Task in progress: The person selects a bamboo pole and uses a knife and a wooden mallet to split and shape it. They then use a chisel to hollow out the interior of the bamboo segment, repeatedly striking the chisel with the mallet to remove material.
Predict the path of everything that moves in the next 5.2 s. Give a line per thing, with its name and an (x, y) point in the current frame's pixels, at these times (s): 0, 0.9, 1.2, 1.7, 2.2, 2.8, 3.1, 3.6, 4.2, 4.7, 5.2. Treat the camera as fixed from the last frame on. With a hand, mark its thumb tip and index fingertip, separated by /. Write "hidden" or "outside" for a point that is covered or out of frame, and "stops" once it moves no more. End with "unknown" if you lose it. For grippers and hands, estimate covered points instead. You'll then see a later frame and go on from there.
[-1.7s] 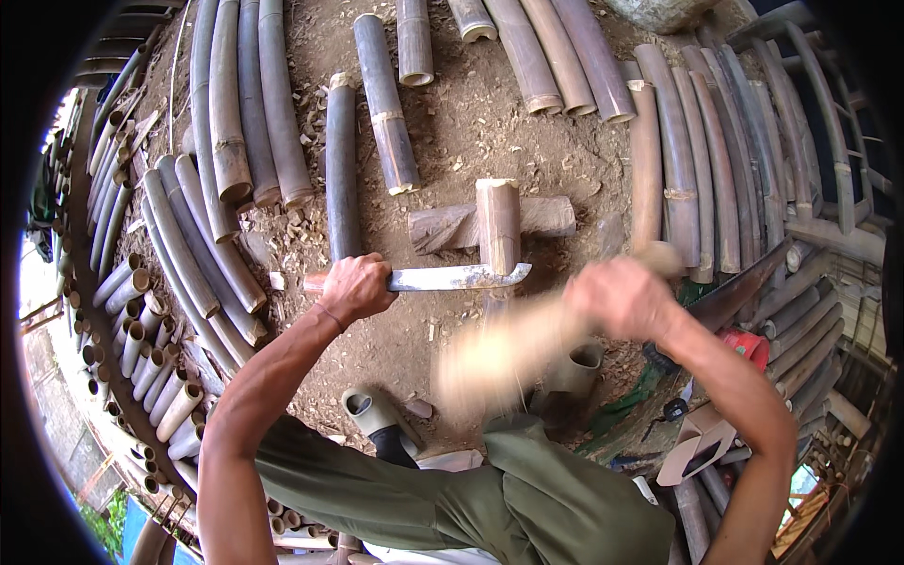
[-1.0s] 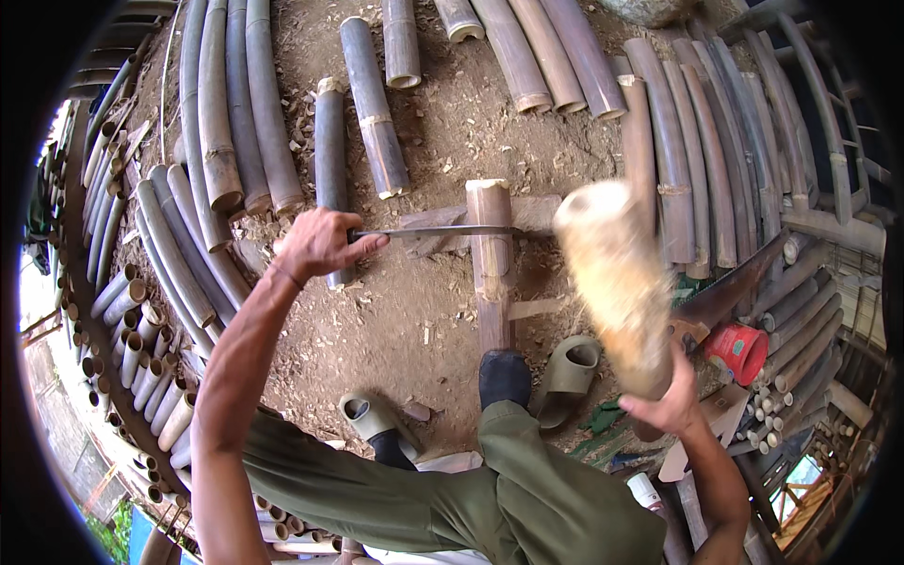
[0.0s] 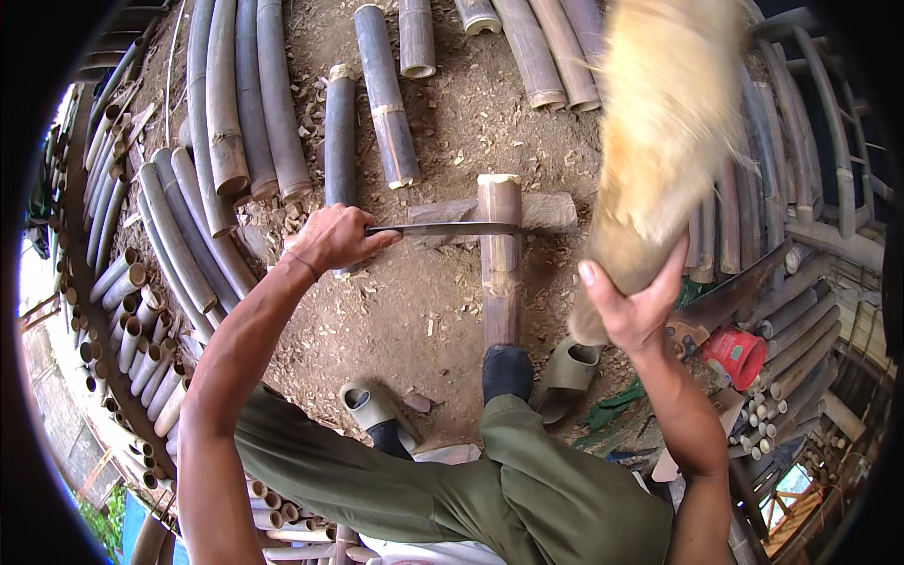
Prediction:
long machete with wooden handle: (415, 229) (414, 238) (411, 309) (412, 271) (410, 197) (404, 247) (341, 149) (309, 115) (316, 131) (345, 139) (351, 141)
frayed wooden club mallet: (654, 162) (535, 226) (635, 200) (541, 296) (526, 361) (557, 237) (613, 356) (607, 385) stops
short curved carving knife with dark handle: hidden hidden hidden hidden hidden hidden hidden (614, 446) (612, 444) (599, 452) (675, 453)
left hand: (396, 239)/(365, 239) (400, 244)/(375, 244) (381, 313)/(372, 296) (384, 278)/(374, 271) (392, 219)/(379, 249) (393, 257)/(369, 252) (334, 183)/(323, 171) (311, 149)/(288, 125) (308, 164)/(298, 148) (360, 245)/(357, 226) (424, 360)/(422, 336)
right hand: (582, 270)/(652, 198) (571, 302)/(597, 223) (621, 288)/(668, 213) (585, 280)/(559, 258) (579, 369)/(560, 318) (581, 326)/(619, 253) (582, 404)/(627, 384) (607, 450)/(619, 461) (609, 444)/(602, 447) (582, 448)/(592, 455) (669, 452)/(674, 440)

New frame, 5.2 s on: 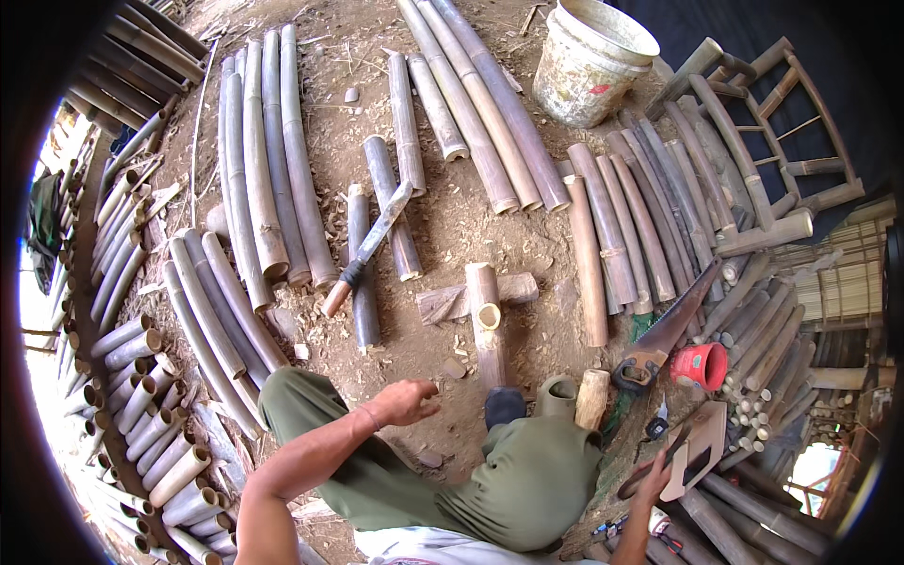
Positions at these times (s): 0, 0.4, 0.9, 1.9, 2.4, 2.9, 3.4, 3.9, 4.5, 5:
short curved carving knife with dark handle: (667, 452) (619, 376) (546, 327) (524, 338) (522, 336) (460, 360) (482, 368) (503, 376) (476, 374) (522, 376)
left hand: (437, 409)/(433, 394) (485, 412)/(479, 408) (517, 337)/(547, 332) (512, 327)/(526, 338) (517, 344)/(527, 352) (445, 386)/(433, 373) (484, 314)/(472, 308) (508, 416)/(488, 399) (450, 405)/(444, 384) (480, 408)/(473, 391)
right hand: (660, 451)/(662, 444) (609, 380)/(617, 348) (547, 344)/(541, 326) (535, 342)/(525, 331) (518, 332)/(525, 331) (461, 337)/(451, 356) (505, 315)/(486, 311) (498, 353)/(493, 368) (482, 357)/(473, 366) (520, 343)/(512, 365)

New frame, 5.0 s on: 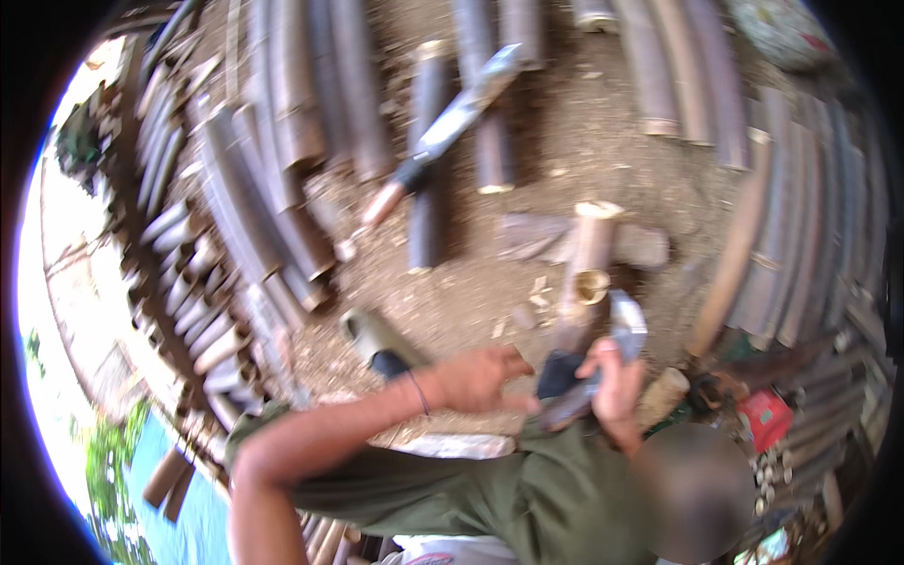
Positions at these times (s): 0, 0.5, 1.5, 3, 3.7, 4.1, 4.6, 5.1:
short curved carving knife with dark handle: (593, 379) (673, 357) (643, 341) (545, 356) (539, 339) (536, 329) (578, 354) (545, 307)
left hand: (526, 403)/(530, 368) (322, 474)/(309, 454) (392, 409)/(388, 410) (515, 395)/(513, 352) (580, 290)/(569, 288) (488, 330)/(494, 317) (572, 393)/(560, 357) (502, 309)/(498, 300)
right hand: (609, 340)/(589, 356) (687, 320)/(674, 326) (646, 318)/(634, 325) (559, 326)/(540, 342) (604, 289)/(587, 277) (562, 320)/(542, 316) (583, 324)/(571, 345) (565, 295)/(548, 287)

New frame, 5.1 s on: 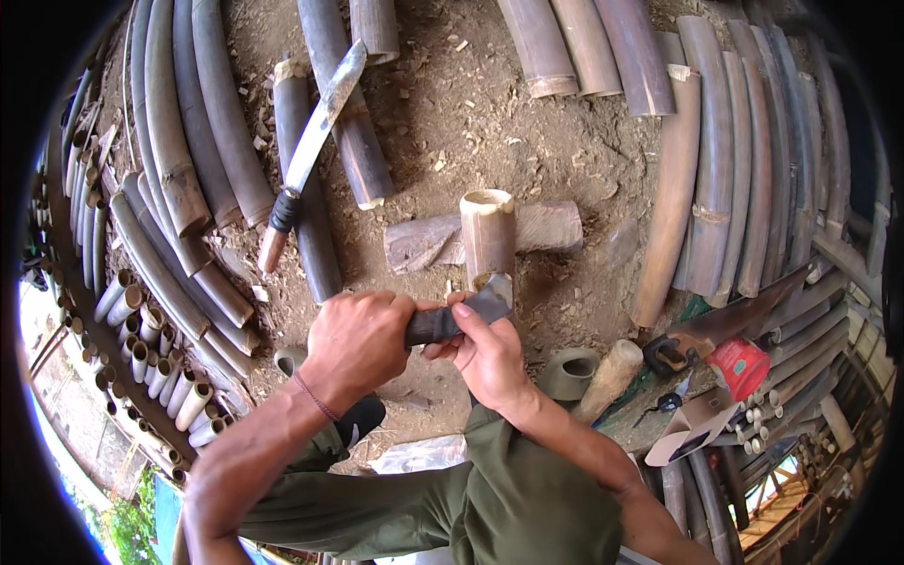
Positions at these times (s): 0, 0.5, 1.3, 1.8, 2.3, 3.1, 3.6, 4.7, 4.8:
short curved carving knife with dark handle: (446, 321) (464, 304) (541, 313) (543, 307) (545, 254) (492, 337) (556, 346) (507, 349) (495, 348)
left hand: (402, 333)/(395, 324) (447, 324)/(429, 319) (537, 301)/(555, 321) (527, 289)/(543, 306) (486, 287)/(504, 287) (498, 336)/(489, 352) (537, 318)/(567, 314) (508, 329)/(518, 338) (500, 328)/(499, 340)
right hand: (465, 304)/(446, 299) (512, 302)/(477, 298) (558, 338)/(555, 311) (548, 324)/(546, 313) (522, 310)/(531, 307) (487, 366)/(498, 344) (569, 351)/(571, 330) (514, 378)/(518, 346) (490, 375)/(499, 342)

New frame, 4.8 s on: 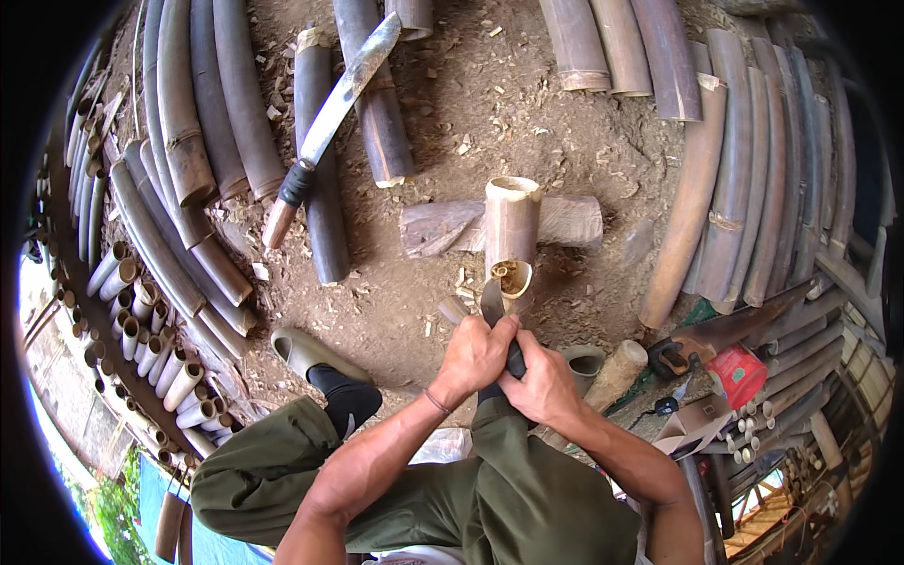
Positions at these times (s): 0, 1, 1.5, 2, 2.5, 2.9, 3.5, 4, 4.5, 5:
short curved carving knife with dark handle: (507, 340) (583, 276) (550, 313) (444, 322) (446, 322) (448, 322) (517, 346) (455, 342) (458, 347) (515, 345)
left hand: (514, 320)/(510, 333) (522, 275)/(547, 280) (551, 408)/(543, 350) (413, 354)/(403, 329) (489, 300)/(476, 297) (389, 333)/(391, 315) (515, 393)/(498, 365) (404, 364)/(410, 338) (407, 362)/(415, 342) (506, 395)/(496, 359)
right hand: (500, 368)/(511, 335) (557, 313)/(565, 303) (548, 331)/(560, 331) (454, 293)/(431, 316) (542, 279)/(512, 273) (480, 317)/(455, 315) (514, 317)/(504, 337) (482, 328)/(456, 324) (486, 332)/(462, 328) (511, 319)/(503, 331)

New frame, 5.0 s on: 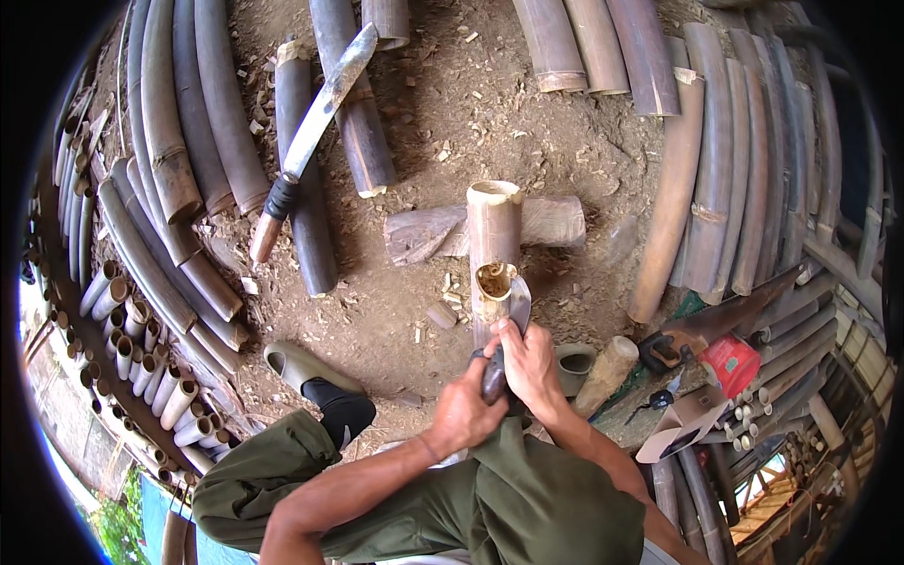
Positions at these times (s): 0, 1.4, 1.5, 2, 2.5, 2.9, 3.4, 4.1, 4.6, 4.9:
short curved carving knife with dark handle: (504, 346) (551, 338) (544, 340) (544, 303) (557, 231) (544, 336) (488, 334) (564, 241) (512, 360) (435, 330)
left hand: (499, 397)/(487, 362) (522, 417)/(480, 359) (547, 362)/(512, 347) (538, 286)/(557, 296) (488, 268)/(511, 265) (534, 313)/(555, 333) (498, 313)/(479, 333) (493, 270)/(529, 281) (506, 417)/(494, 358) (415, 365)/(402, 344)
right hand: (500, 321)/(492, 333) (541, 365)/(531, 320) (549, 362)/(547, 327) (563, 320)/(565, 296) (530, 292)/(539, 279) (556, 349)/(557, 320) (479, 356)/(495, 337) (540, 297)/(544, 285) (514, 339)/(501, 350) (439, 303)/(424, 329)

